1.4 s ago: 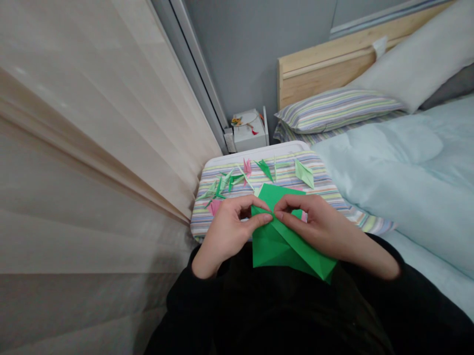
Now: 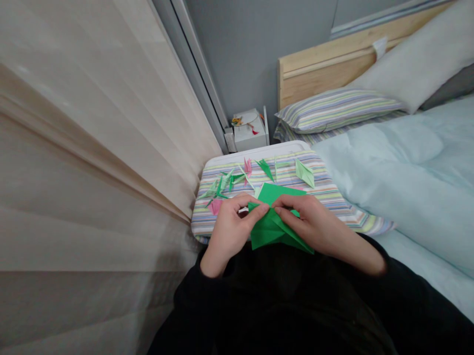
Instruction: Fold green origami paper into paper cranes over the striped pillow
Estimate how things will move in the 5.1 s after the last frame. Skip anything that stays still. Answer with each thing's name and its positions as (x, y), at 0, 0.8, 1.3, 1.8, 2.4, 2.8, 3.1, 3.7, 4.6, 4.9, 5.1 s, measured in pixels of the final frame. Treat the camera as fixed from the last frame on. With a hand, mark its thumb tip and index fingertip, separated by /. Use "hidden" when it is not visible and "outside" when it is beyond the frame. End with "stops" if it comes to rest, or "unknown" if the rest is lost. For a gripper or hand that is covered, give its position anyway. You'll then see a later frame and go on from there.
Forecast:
creased green origami paper: (276, 229) (280, 231) (280, 234) (288, 233) (286, 224) (294, 274) (294, 274) (294, 274) (294, 274) (294, 274) (292, 270)
left hand: (271, 205)/(267, 213) (270, 205)/(261, 220) (268, 204)/(259, 218) (271, 220)/(274, 224) (249, 196)/(255, 193) (280, 215)/(276, 218) (287, 218)/(286, 215) (304, 248)/(308, 248) (277, 268)/(281, 269) (272, 264)/(276, 265) (269, 262)/(272, 262)
right hand: (275, 210)/(272, 221) (281, 214)/(280, 222) (287, 214)/(286, 223) (280, 222)/(277, 230) (286, 210)/(290, 220) (279, 203)/(286, 214) (282, 199)/(285, 205) (297, 227)/(302, 236) (271, 259)/(271, 254) unknown

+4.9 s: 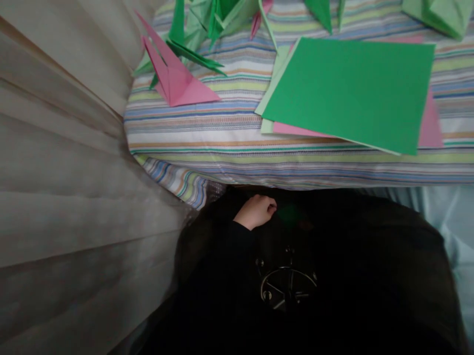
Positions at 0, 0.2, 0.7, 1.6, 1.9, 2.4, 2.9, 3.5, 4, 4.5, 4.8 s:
creased green origami paper: (290, 213) (288, 214) (296, 188) (329, 82) (311, 104) (317, 70) (329, 74) (334, 60) (335, 42) (359, 12) (347, 47)
left hand: (273, 209)/(278, 210) (270, 206)/(273, 206) (281, 212)/(287, 197) unknown

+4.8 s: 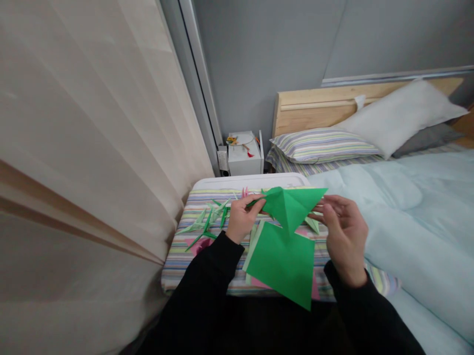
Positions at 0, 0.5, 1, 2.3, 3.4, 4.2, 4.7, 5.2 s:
creased green origami paper: (289, 206) (290, 229) (284, 222) (287, 228) (292, 212) (293, 212) (280, 192) (284, 206)
left hand: (266, 202)/(268, 198) (277, 219)/(277, 213) (277, 217)/(277, 205) (276, 213)/(280, 215) (277, 215)/(271, 187) (271, 207)/(269, 201) (269, 207)/(272, 198) (273, 210)/(260, 180)
right hand: (321, 205)/(322, 199) (298, 219)/(301, 195) (296, 212)/(301, 215) (301, 208)/(295, 209) (312, 213)/(314, 201) (319, 208)/(327, 195) (304, 212)/(316, 186) (300, 219)/(303, 205)

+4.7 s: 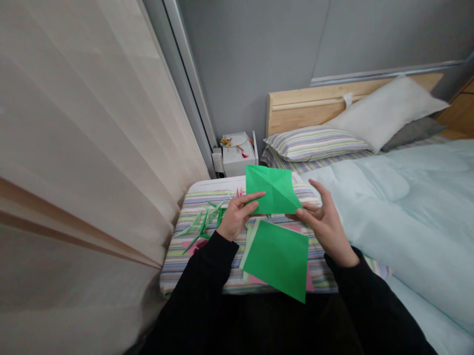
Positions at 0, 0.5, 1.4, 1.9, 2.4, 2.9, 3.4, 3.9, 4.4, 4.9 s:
creased green origami paper: (271, 190) (275, 204) (264, 241) (258, 207) (261, 210) (254, 207) (259, 206) (266, 253) (277, 227) (278, 227)
left hand: (261, 206)/(264, 196) (265, 208)/(252, 179) (270, 221)/(281, 222) (249, 192)/(255, 181) (251, 192)/(262, 190) (242, 190)/(255, 186) (261, 202)/(265, 198) (275, 240)/(275, 242) (275, 219)/(267, 218) (276, 221)/(269, 221)
right hand: (294, 208)/(304, 183) (292, 215)/(294, 201) (265, 203)/(263, 205) (267, 207)/(271, 213) (265, 203)/(271, 205) (258, 219)/(248, 222) (252, 238)/(247, 233) (274, 228)/(278, 225) (295, 212)/(302, 216) (289, 222)/(295, 226)

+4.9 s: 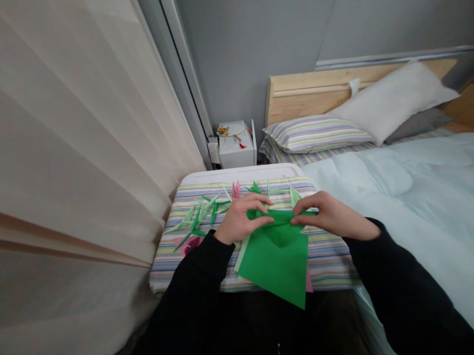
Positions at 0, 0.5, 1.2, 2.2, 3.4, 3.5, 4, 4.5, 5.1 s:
creased green origami paper: (278, 226) (266, 196) (267, 201) (263, 202) (272, 241) (274, 238) (274, 228) stops
left hand: (276, 220)/(268, 220) (268, 210)/(249, 176) (260, 198)/(244, 212) (255, 195)/(241, 207) (283, 234)/(283, 230) (283, 230)/(279, 218) (282, 223)/(273, 215) (279, 219)/(269, 222) (278, 218)/(264, 223)
right hand: (291, 222)/(296, 225) (282, 203)/(287, 211) (285, 205)/(293, 213) (282, 202)/(297, 207) (280, 218)/(287, 217) (282, 216)/(289, 216) (284, 212)/(290, 215) (283, 212)/(290, 216) (285, 210)/(294, 209)

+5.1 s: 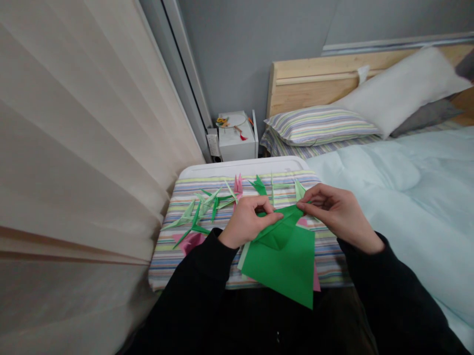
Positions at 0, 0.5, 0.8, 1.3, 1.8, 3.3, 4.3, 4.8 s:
creased green origami paper: (280, 227) (280, 232) (280, 232) (282, 224) (278, 234) (277, 214) (275, 220) (277, 229)
left hand: (286, 215)/(270, 220) (286, 222)/(272, 224) (286, 220)/(272, 223) (290, 225)/(279, 216) (277, 202)/(268, 207) (280, 202)/(269, 208) (272, 194)/(264, 207) (261, 189)/(260, 192)
right hand: (295, 207)/(304, 206) (302, 214)/(308, 215) (301, 212)/(309, 214) (288, 194)/(294, 191) (268, 214)/(269, 216) (275, 204)/(285, 222) (270, 214)/(279, 224) (272, 221)/(283, 231)

